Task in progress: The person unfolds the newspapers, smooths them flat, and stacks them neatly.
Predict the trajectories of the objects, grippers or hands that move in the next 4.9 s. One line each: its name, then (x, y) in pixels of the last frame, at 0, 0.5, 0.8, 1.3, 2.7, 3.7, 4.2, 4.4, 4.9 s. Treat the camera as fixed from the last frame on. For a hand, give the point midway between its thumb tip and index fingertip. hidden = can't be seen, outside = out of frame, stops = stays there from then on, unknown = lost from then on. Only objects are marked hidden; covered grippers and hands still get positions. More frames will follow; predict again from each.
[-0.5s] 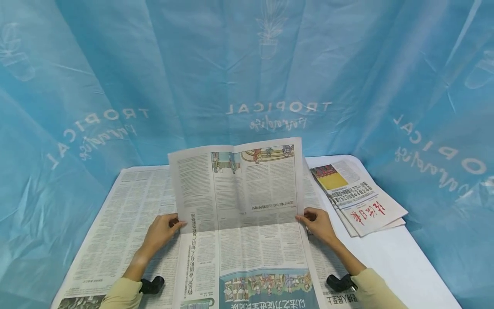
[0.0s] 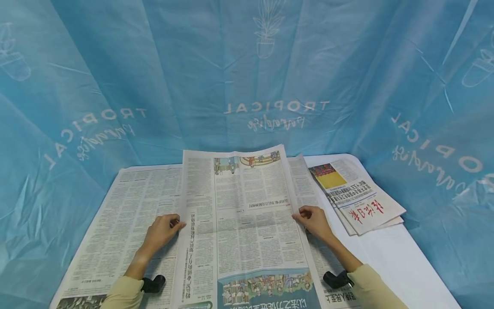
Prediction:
left hand: (183, 227) (184, 222) (183, 222) (182, 221) (182, 222) (204, 211) (260, 209) (270, 210) (288, 210)
right hand: (295, 216) (293, 215) (292, 216) (295, 221) (301, 233) (300, 233) (300, 236) stops

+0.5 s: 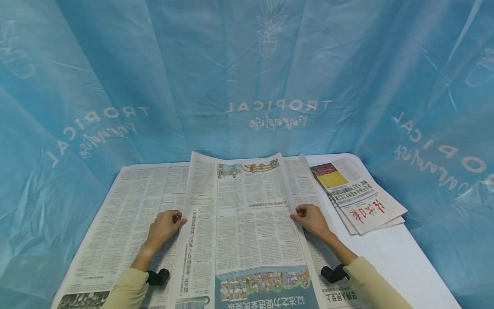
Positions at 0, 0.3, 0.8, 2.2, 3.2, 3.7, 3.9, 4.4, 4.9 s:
left hand: (186, 220) (185, 220) (184, 219) (184, 221) (206, 209) (262, 208) (272, 209) (289, 209) (285, 209)
right hand: (294, 215) (293, 215) (296, 220) (302, 232) (301, 232) (301, 235) stops

